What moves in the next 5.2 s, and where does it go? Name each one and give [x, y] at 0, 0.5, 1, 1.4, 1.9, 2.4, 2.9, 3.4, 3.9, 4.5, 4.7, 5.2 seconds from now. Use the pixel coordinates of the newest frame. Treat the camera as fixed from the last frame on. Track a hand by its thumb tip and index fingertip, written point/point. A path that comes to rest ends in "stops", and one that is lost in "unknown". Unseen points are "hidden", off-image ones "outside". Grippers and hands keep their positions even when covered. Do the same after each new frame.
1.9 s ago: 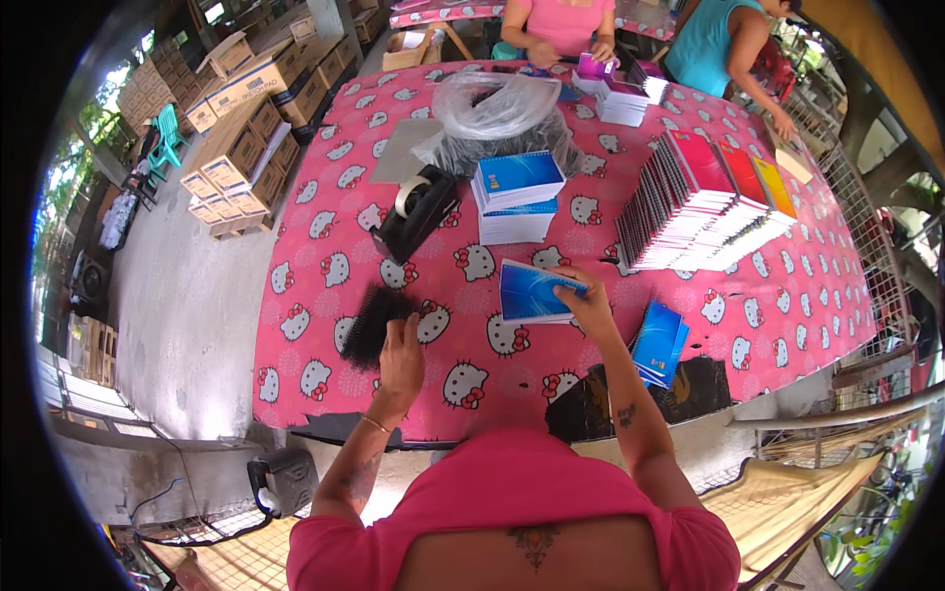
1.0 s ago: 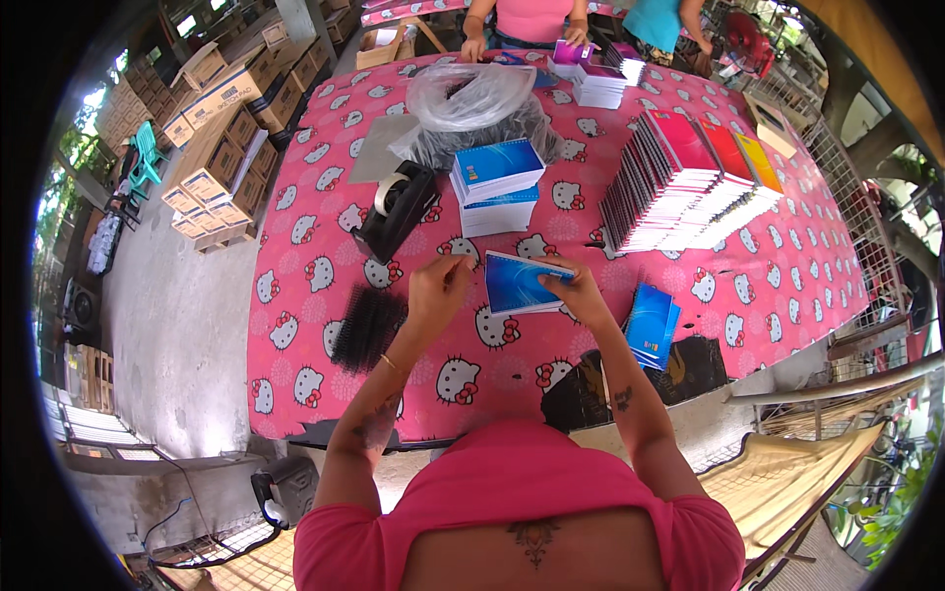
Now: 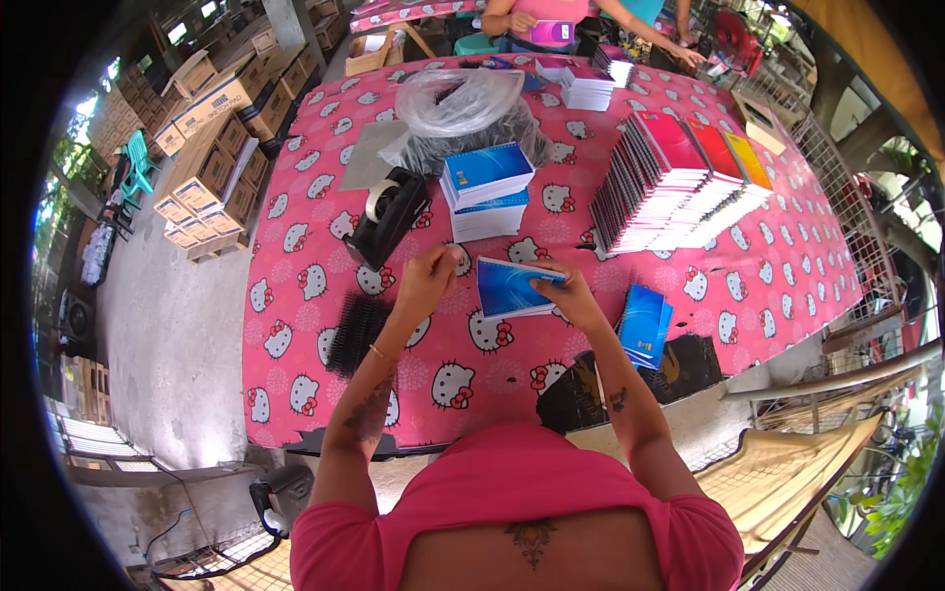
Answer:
blue notebook: [518, 285] [515, 284] [518, 281] [531, 278] [515, 289] [511, 280] [515, 280] [517, 282] [532, 293] [602, 294] [648, 301] [641, 318]
black spiral binding coil: [459, 257] [478, 255] [498, 253] [516, 251] [513, 256] [510, 261] hidden hidden hidden hidden hidden hidden
left hand: [458, 253]/[458, 260] [500, 281]/[485, 233] [518, 278]/[493, 224] [536, 299]/[511, 239] [520, 289]/[517, 248] [542, 322]/[533, 272] [541, 281]/[541, 260] [541, 280]/[542, 266] [553, 303]/[552, 286] [600, 306]/[602, 287] [532, 412]/[531, 407] [471, 491]/[485, 482]
right hand: [531, 284]/[523, 267] [528, 281]/[522, 265] [527, 280]/[520, 263] [544, 280]/[535, 260] [528, 287]/[522, 273] [530, 288]/[520, 270] [523, 289]/[522, 280] [555, 288]/[549, 271] [566, 295]/[569, 289] [623, 312]/[631, 292] [652, 337]/[661, 318] [548, 480]/[539, 476]

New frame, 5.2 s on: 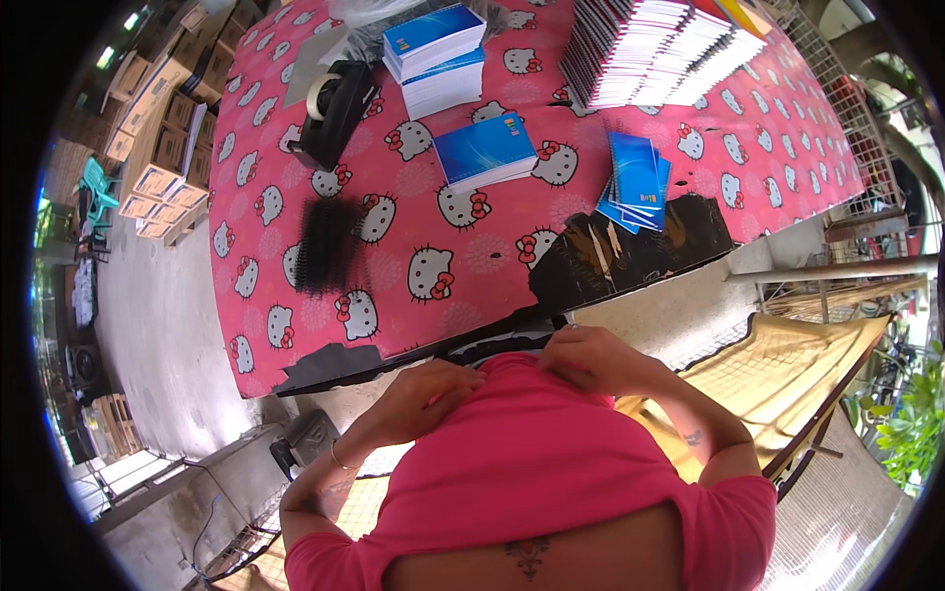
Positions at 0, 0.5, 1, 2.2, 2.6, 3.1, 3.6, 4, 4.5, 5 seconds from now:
left hand: [466, 395]/[480, 382] [489, 361]/[494, 339] [491, 360]/[490, 344] [507, 355]/[513, 337] [501, 356]/[516, 334] [514, 357]/[522, 337] [495, 367]/[509, 353] [498, 187]/[496, 160] [483, 154]/[489, 123] [457, 151]/[459, 113]
right hand: [554, 370]/[542, 366] [534, 355]/[513, 335] [529, 351]/[515, 332] [528, 354]/[518, 335] [528, 338]/[514, 341] [514, 350]/[495, 346] [514, 344]/[505, 343] [492, 295]/[479, 295] [531, 141]/[543, 95] [496, 138]/[500, 113]

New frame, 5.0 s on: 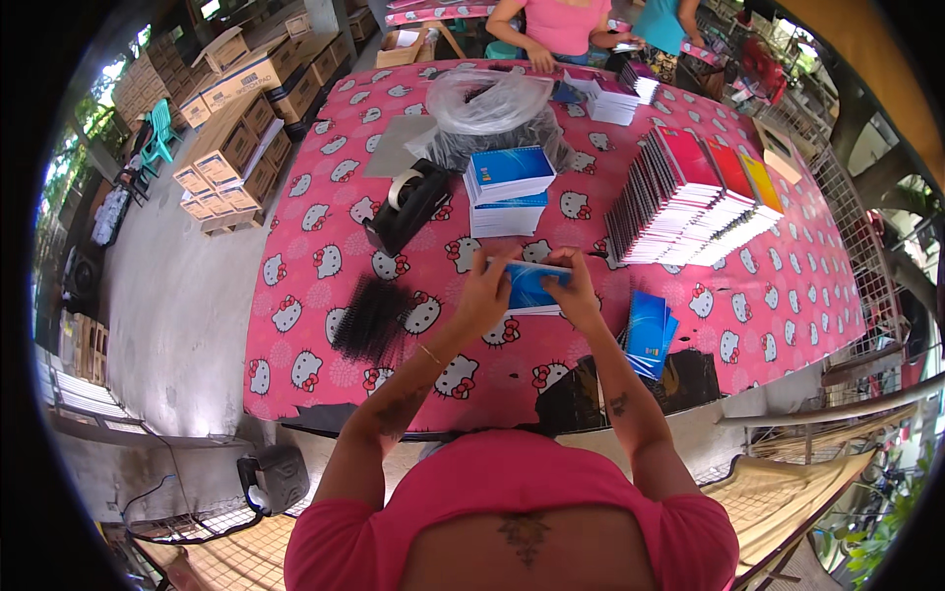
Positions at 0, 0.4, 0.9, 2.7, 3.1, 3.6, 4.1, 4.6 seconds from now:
black spiral binding coil: hidden hidden [463, 282] [474, 261] [485, 262] [474, 255] [481, 255] [493, 261]
left hand: [508, 281]/[518, 250] [407, 319]/[404, 311] [463, 291]/[464, 279] [488, 272]/[484, 262] [498, 278]/[496, 252] [522, 310]/[505, 264] [532, 310]/[521, 257] [549, 304]/[541, 253]
right hand: [541, 278]/[549, 257] [542, 284]/[541, 270] [543, 287]/[536, 269] [540, 291]/[533, 276] [538, 290]/[532, 275] [539, 287]/[533, 270] [539, 289]/[532, 270] [538, 297]/[530, 274]

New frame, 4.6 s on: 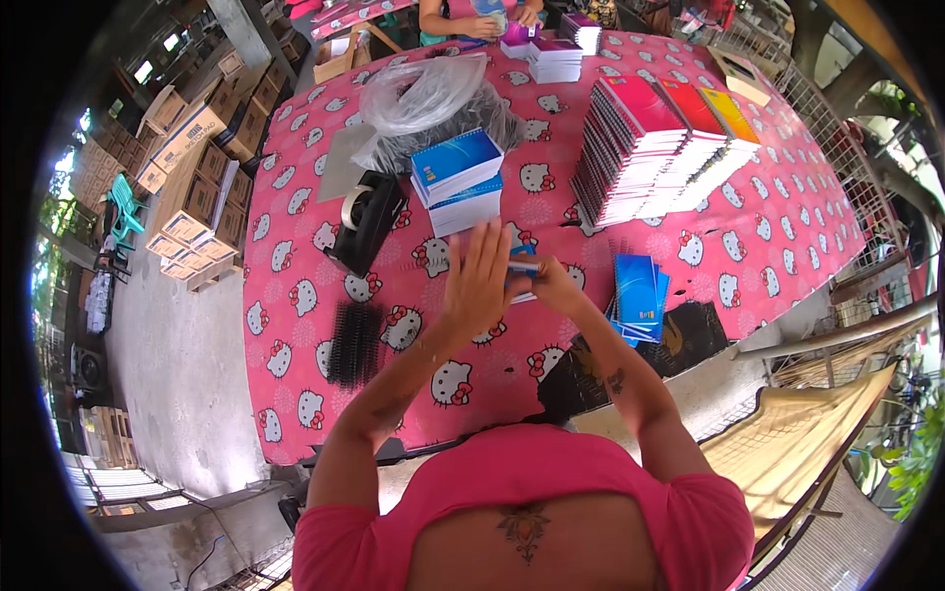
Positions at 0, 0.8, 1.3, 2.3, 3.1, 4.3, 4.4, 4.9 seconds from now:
blue notebook: [498, 270] [496, 266] [491, 265] [502, 288] [645, 289] stops
blue notebook: hidden hidden hidden [509, 274] [509, 274] [498, 274] [499, 273] [486, 275]
left hand: [524, 291]/[502, 241] [519, 288]/[502, 244] [530, 293]/[509, 244] [524, 294]/[521, 282] [465, 182]/[463, 163] [502, 287]/[507, 277] stops
right hand: [512, 284]/[499, 262] [506, 275]/[498, 261] [508, 283]/[500, 268] [540, 285]/[537, 281] [650, 287]/[672, 258] [552, 306]/[547, 279] [552, 302]/[545, 278] [545, 294]/[545, 272]

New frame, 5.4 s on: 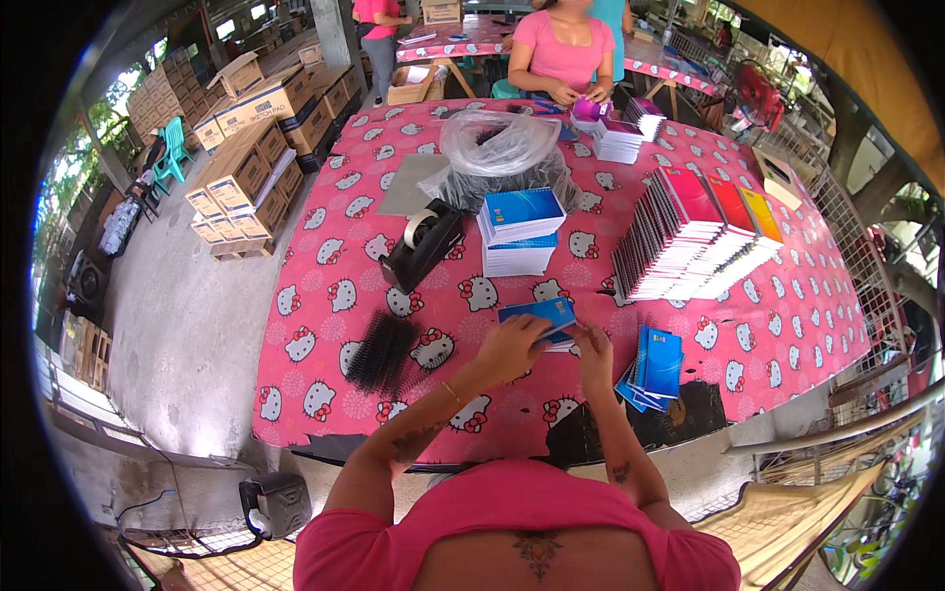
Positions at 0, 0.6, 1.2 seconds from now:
left hand: [540, 337]/[545, 326] [510, 329]/[523, 304] [431, 364]/[428, 361]
right hand: [573, 337]/[576, 315] [543, 329]/[552, 310] [549, 328]/[545, 315]

